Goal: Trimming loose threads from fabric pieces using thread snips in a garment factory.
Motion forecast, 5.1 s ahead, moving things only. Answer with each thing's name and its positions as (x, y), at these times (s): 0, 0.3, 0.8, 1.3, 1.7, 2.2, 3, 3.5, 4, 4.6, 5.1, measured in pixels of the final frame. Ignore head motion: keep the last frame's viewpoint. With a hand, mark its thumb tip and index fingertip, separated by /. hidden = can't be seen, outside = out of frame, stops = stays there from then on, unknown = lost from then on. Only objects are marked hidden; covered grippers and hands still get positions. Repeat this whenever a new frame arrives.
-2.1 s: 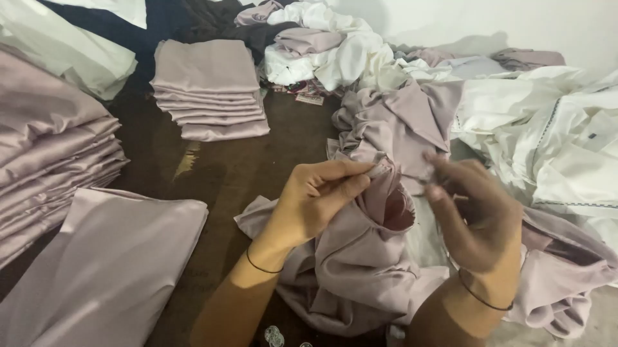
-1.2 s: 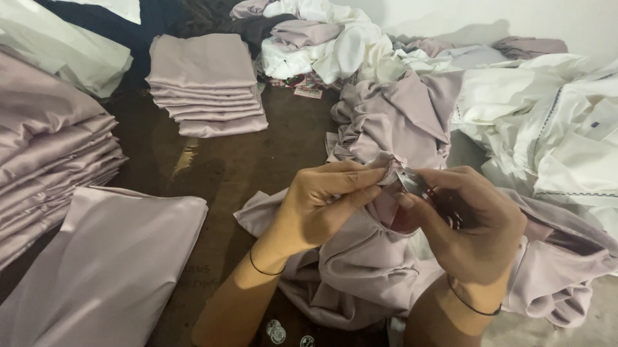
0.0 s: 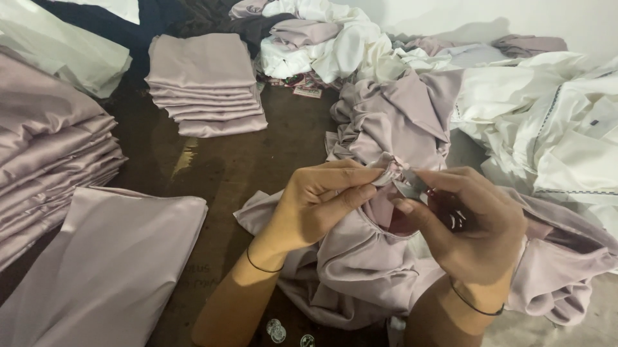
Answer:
mauve satin garment: (361, 258) (359, 259) (358, 257) (357, 261) (356, 263) (353, 264) (357, 265) (346, 251) (351, 256) (352, 256) (353, 261)
metal thread snips: (425, 193) (424, 193) (449, 188) (477, 184) (446, 203) (475, 187) (462, 185) (431, 189) (412, 197) (441, 188) (419, 200)
left hand: (372, 191)/(385, 170) (374, 195)/(386, 172) (361, 177)/(380, 171) (367, 183)/(383, 179) (368, 194)/(381, 169) (369, 201)/(380, 170) (389, 215)/(393, 190) (363, 171)/(367, 163) (365, 185)/(375, 170) (371, 190)/(381, 181) (362, 188)/(375, 185)
right hand: (396, 201)/(416, 177) (400, 197)/(418, 176) (433, 186)/(437, 170) (442, 158)/(441, 167) (387, 202)/(405, 183) (429, 169)/(430, 182) (408, 188)/(419, 186) (407, 187)/(412, 156) (387, 205)/(403, 182) (411, 192)/(428, 163) (408, 204)/(424, 190)

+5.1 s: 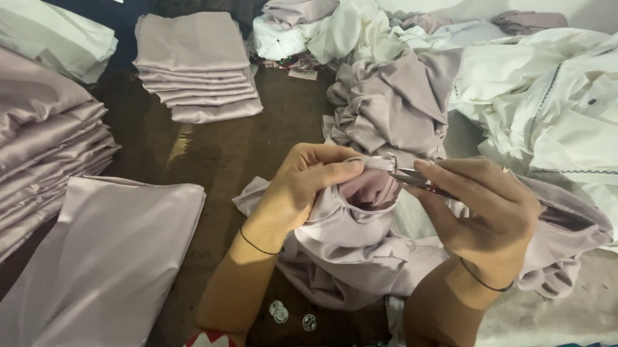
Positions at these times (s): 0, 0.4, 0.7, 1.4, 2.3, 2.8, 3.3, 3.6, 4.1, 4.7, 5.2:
mauve satin garment: (352, 241) (355, 246) (356, 245) (356, 243) (353, 240) (354, 242) (355, 244) (352, 239) (353, 232) (359, 231) (365, 226)
metal thread snips: (417, 179) (412, 185) (410, 184) (407, 181) (424, 179) (405, 182) (436, 174) (434, 177) (470, 131) (497, 134) (503, 130)
left hand: (360, 169)/(373, 165) (366, 174)/(377, 176) (370, 179)/(383, 180) (369, 177)/(382, 172) (364, 171)/(375, 171) (365, 176)/(378, 177) (361, 177)/(373, 175) (362, 172)/(372, 169) (358, 177)/(363, 130) (362, 167)/(364, 154) (368, 160)/(369, 168)
right hand: (406, 184)/(422, 169) (408, 188)/(418, 173) (410, 186)/(418, 173) (407, 183)/(413, 173) (423, 183)/(432, 163) (407, 185)/(413, 173) (429, 184)/(439, 158) (397, 191)/(392, 145) (422, 130)/(426, 136) (449, 126)/(458, 143) (458, 124)/(465, 141)

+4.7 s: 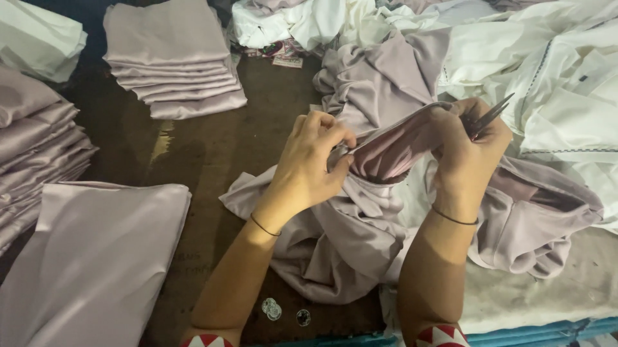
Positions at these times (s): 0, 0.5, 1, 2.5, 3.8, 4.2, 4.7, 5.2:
mauve satin garment: (348, 224) (353, 219) (347, 214) (341, 222) (341, 219) (342, 221) (337, 223) (332, 209)
metal thread snips: (486, 118) (492, 113) (469, 121) (420, 148) (388, 162) (432, 156) (419, 145) (399, 132)
left hand: (348, 157)/(350, 144) (352, 151)/(355, 159) (324, 123)/(327, 122) (339, 139)/(348, 133) (342, 146)/(354, 138) (340, 146)/(351, 139) (327, 130)/(341, 125) (293, 105)/(300, 99)
right hand: (436, 111)/(445, 128) (445, 108)/(453, 125) (426, 116)/(435, 120) (396, 171)/(400, 131) (364, 167)/(372, 139) (393, 146)/(408, 124) (371, 160)/(371, 151) (375, 124)/(380, 115)

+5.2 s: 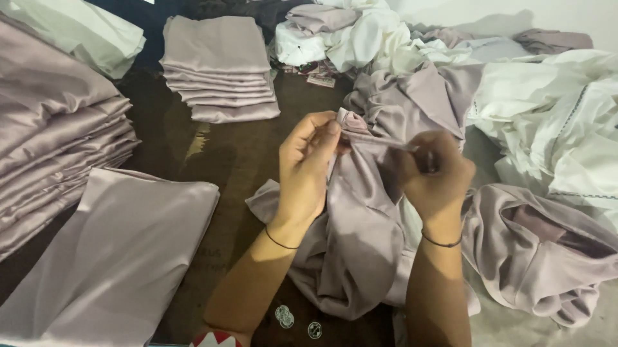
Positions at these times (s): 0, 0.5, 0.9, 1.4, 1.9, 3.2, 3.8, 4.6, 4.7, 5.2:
mauve satin garment: (357, 227) (378, 236) (375, 234) (376, 232) (385, 234) (346, 214) (359, 195) (357, 222) (356, 226) (359, 231)
metal thread snips: (430, 160) (517, 163) (526, 166) (542, 166) (572, 151) (520, 152) (395, 153) (469, 135) (433, 158) (426, 153)
left hand: (335, 124)/(341, 119) (375, 176)/(374, 187) (385, 165)/(392, 165) (369, 152)/(378, 160) (373, 201)/(357, 201) (340, 209)/(305, 204) (312, 112)/(347, 115) (359, 141)/(357, 145) (359, 141)/(357, 149) (368, 151)/(366, 164)
right hand: (407, 149)/(414, 142) (458, 153)/(482, 159) (493, 178)/(509, 182) (530, 178)/(527, 170) (518, 143)/(537, 146) (501, 131)/(486, 123) (356, 167)/(371, 155) (443, 117)/(445, 119) (382, 159)/(400, 141) (402, 154)/(397, 155)

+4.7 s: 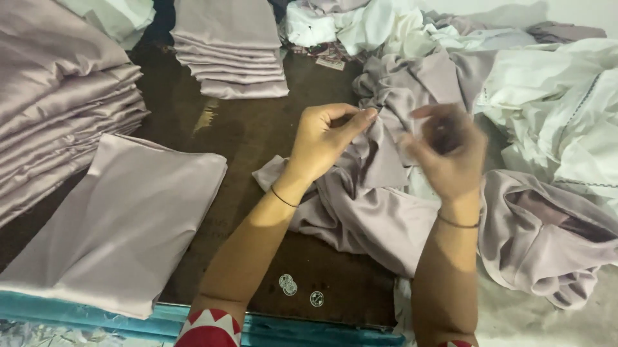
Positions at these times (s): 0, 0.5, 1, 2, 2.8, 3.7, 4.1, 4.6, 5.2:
mauve satin garment: (367, 198) (370, 203) (368, 206) (366, 204) (373, 212) (372, 212) (365, 201) (377, 205) (344, 185)
metal thread snips: (446, 133) (440, 127) (453, 124) (432, 159) (416, 173) (417, 177) (498, 167) (475, 276) (395, 214)
left hand: (374, 112)/(371, 122) (384, 122)/(380, 136) (386, 133)/(383, 122) (390, 150)/(400, 140) (389, 173)/(399, 166) (385, 171)/(395, 166) (351, 126)/(354, 126) (370, 203)/(360, 198) (344, 211)/(343, 203)
right hand: (395, 133)/(414, 116) (415, 128)/(410, 130) (416, 122)/(417, 120) (429, 163)/(416, 138) (408, 179)/(406, 161) (404, 186)/(405, 166) (491, 150)/(485, 149) (449, 277)/(458, 277) (376, 212)/(378, 225)

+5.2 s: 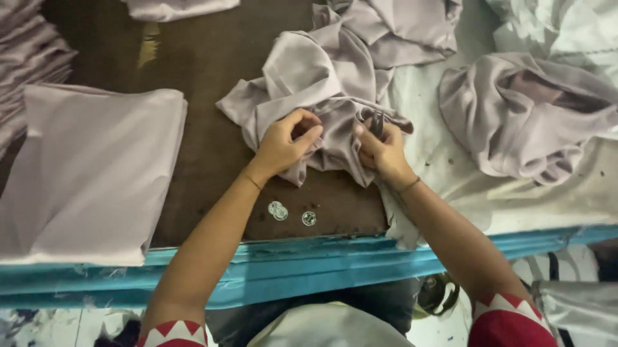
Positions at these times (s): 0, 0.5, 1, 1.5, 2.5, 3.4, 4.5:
mauve satin garment: (319, 101) (305, 87) (306, 103) (307, 106) (320, 104) (309, 95) (316, 96)
metal thread snips: (377, 125) (334, 120) (407, 78) (346, 106) (500, 61) (344, 111) (340, 126)
left hand: (321, 131)/(320, 122) (317, 106)/(324, 105) (235, 71)/(237, 69) (257, 85)/(256, 76) (250, 83)/(250, 85) (297, 101)/(276, 119) (309, 110)/(289, 126)
right hand: (357, 126)/(361, 140) (321, 125)/(312, 121) (392, 73)/(387, 84) (329, 110)/(327, 92) (481, 52)/(492, 69) (349, 117)/(334, 95) (332, 129)/(340, 118)

